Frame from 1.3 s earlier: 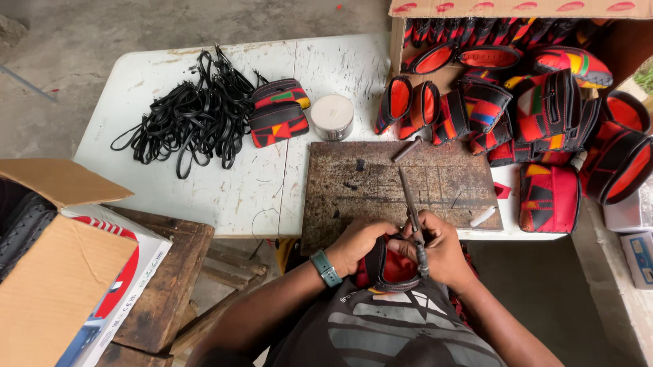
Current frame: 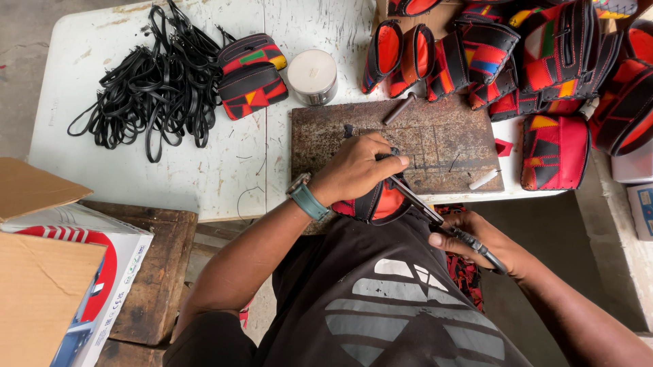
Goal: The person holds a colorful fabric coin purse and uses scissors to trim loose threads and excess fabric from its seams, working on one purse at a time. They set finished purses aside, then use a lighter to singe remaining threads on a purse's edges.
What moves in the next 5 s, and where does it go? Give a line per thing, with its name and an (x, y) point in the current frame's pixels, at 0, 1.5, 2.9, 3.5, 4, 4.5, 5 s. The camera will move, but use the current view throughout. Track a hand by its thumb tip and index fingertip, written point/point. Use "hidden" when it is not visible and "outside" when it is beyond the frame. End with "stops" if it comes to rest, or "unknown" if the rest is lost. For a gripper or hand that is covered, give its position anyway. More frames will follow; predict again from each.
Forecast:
large metal scissors: (445, 224) (452, 224) (468, 231) (466, 229) (488, 157) (471, 127) (467, 211)
red and black patterned coin purse: (372, 201) (377, 195) (391, 191) (383, 177) (396, 157) (394, 167) (387, 153)
left hand: (406, 163)/(393, 160) (423, 154)/(380, 172) (441, 155)/(420, 163) (427, 133)/(404, 147) (424, 111)/(396, 135) (411, 135)/(395, 136) (409, 112)/(399, 116)
right hand: (431, 239)/(446, 245) (434, 237)/(457, 247) (462, 246)/(462, 253) (455, 241)/(473, 241) (443, 189)/(467, 190) (434, 165)/(451, 153) (451, 231)/(465, 237)

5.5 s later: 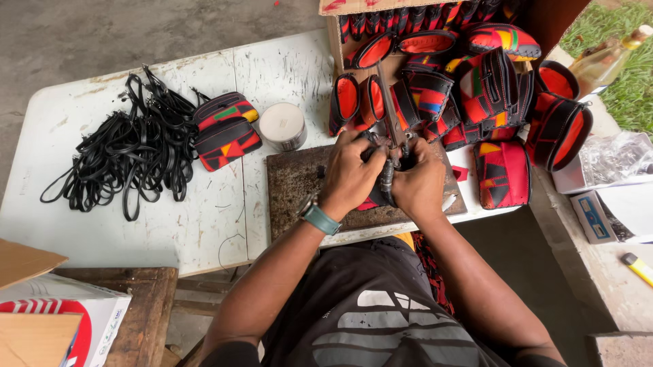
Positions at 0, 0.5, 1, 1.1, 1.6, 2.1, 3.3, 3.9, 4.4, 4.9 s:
large metal scissors: (393, 138) (425, 158) (455, 249) (456, 245) (453, 226) (452, 223) (488, 218) (448, 188) (393, 226) (374, 224)
red and black patterned coin purse: (375, 183) (368, 206) (373, 194) (370, 193) (367, 193) (366, 194) (344, 230) (382, 207) (378, 235) (357, 240)
left hand: (385, 153)/(383, 147) (387, 175)/(377, 172) (398, 158)/(385, 158) (402, 158)/(384, 157) (406, 157)/(368, 160) (407, 160)/(368, 164) (390, 209)/(377, 129) (396, 233)/(357, 157) (376, 256)/(382, 200) (355, 246)/(358, 214)
right hand: (387, 156)/(401, 157) (391, 199)/(415, 191) (445, 274)/(459, 277) (442, 267)/(459, 274) (435, 244)/(455, 248) (434, 238)/(453, 241) (458, 267)/(470, 243) (407, 215)/(419, 218) (388, 236)/(397, 228) (381, 234)/(383, 222)

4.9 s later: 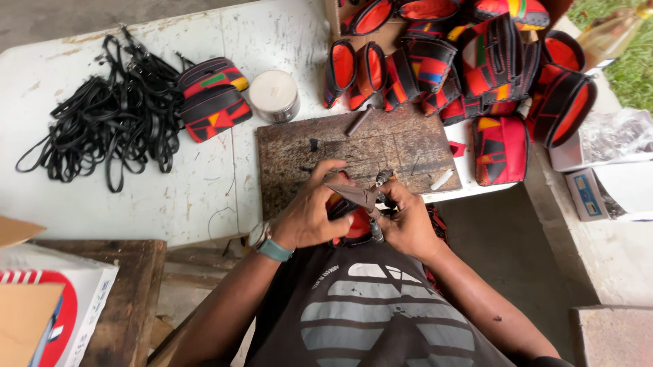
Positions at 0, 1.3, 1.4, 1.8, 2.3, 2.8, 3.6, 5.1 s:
large metal scissors: (367, 199) (374, 166) (370, 161) (358, 162) (328, 166) (356, 114) (355, 105) (364, 102)
red and black patterned coin purse: (350, 214) (342, 210) (341, 212) (336, 191) (321, 155) (314, 142) (318, 112) (334, 120)
left hand: (347, 221)/(351, 188) (335, 205)/(335, 192) (336, 198)/(337, 197) (326, 167)/(327, 173) (329, 144)/(323, 142) (298, 127)/(304, 132) (322, 124)/(318, 120) (322, 113)/(322, 117)
right hand: (374, 209)/(377, 197) (360, 194)/(366, 179) (357, 195)/(363, 181) (344, 190)/(354, 164) (346, 157)/(344, 149) (337, 148)/(345, 134) (330, 127)/(347, 117) (338, 134)/(361, 125)

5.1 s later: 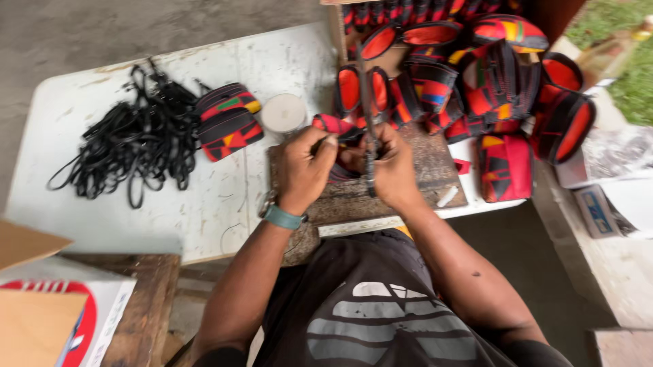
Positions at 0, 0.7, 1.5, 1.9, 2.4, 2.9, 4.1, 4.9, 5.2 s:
large metal scissors: (368, 127) (391, 161) (390, 176) (387, 178) (387, 170) (409, 208) (417, 247) (443, 234) (401, 242)
red and black patterned coin purse: (340, 145) (352, 213) (355, 237) (358, 240) (340, 226) (356, 244) (364, 249) (367, 252) (359, 252)
left hand: (329, 139)/(328, 142) (335, 193)/(342, 190) (353, 203)/(349, 204) (359, 191)/(346, 194) (330, 202)/(339, 182) (359, 198)/(351, 198) (371, 195)/(363, 194) (369, 196)/(359, 196) (362, 190)/(353, 191)
right hand: (344, 157)/(365, 149) (373, 193)/(385, 183) (371, 218)/(379, 198) (373, 218)/(379, 198) (358, 200)/(372, 189) (389, 225)/(398, 227) (408, 264)/(418, 267) (416, 266)/(425, 254) (380, 268)/(394, 251)

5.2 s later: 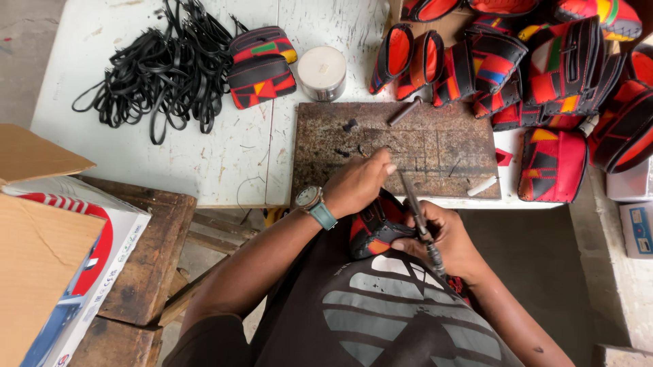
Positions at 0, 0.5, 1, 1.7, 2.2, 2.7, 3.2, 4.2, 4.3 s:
large metal scissors: (422, 224) (456, 199) (479, 185) (608, 157) (620, 169) (646, 164) (422, 157) (416, 191) (410, 195)
red and black patterned coin purse: (377, 226) (389, 194) (409, 137) (449, 59) stops
red and black patterned coin purse: (431, 8) (431, 8) (431, 8) (431, 8) outside outside (374, 160) (379, 209) (374, 215)
left hand: (393, 163)/(383, 163) (331, 173)/(342, 162) (412, 141)/(416, 111) (465, 10)/(440, 21) outside/(442, 11) (447, 38)/outside (366, 224)/(363, 184) (378, 196)/(381, 173) (374, 198)/(373, 189)
right hand: (396, 246)/(414, 232) (410, 223)/(433, 208) (451, 201)/(469, 176) (563, 176)/(575, 162) (577, 186)/(590, 180) (569, 173)/(586, 175) (397, 165)/(418, 161) (396, 198)/(410, 189) (393, 206)/(408, 196)

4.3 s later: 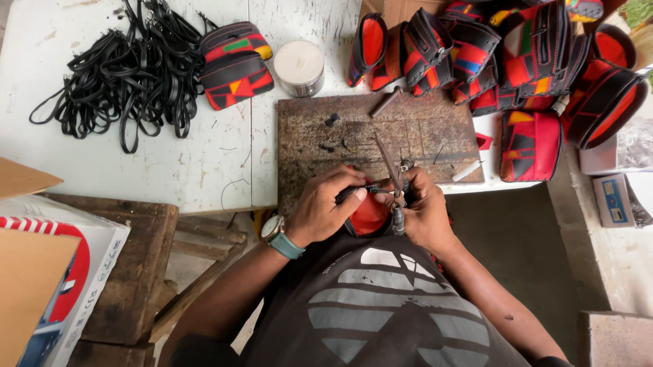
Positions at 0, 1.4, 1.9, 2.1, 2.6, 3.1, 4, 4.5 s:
large metal scissors: (397, 187) (423, 221) (450, 195) (385, 186) (373, 179) (396, 154) (428, 219) (432, 224)
red and black patterned coin purse: (363, 209) (353, 182) (363, 196) (364, 198) (363, 203) (376, 212) (356, 178) (361, 189)
left hand: (362, 192)/(360, 183) (353, 140)/(347, 148) (359, 157)/(349, 173) (368, 158)/(359, 167) (371, 189)/(370, 179) (368, 181)/(380, 180) (370, 137)/(365, 148) (381, 145)/(372, 160)
right hand: (381, 198)/(395, 187) (416, 243)/(426, 239) (413, 230)/(429, 224) (377, 193)/(393, 186) (386, 190)/(392, 178) (380, 197)/(391, 177) (422, 234)/(424, 226) (426, 237)/(436, 250)

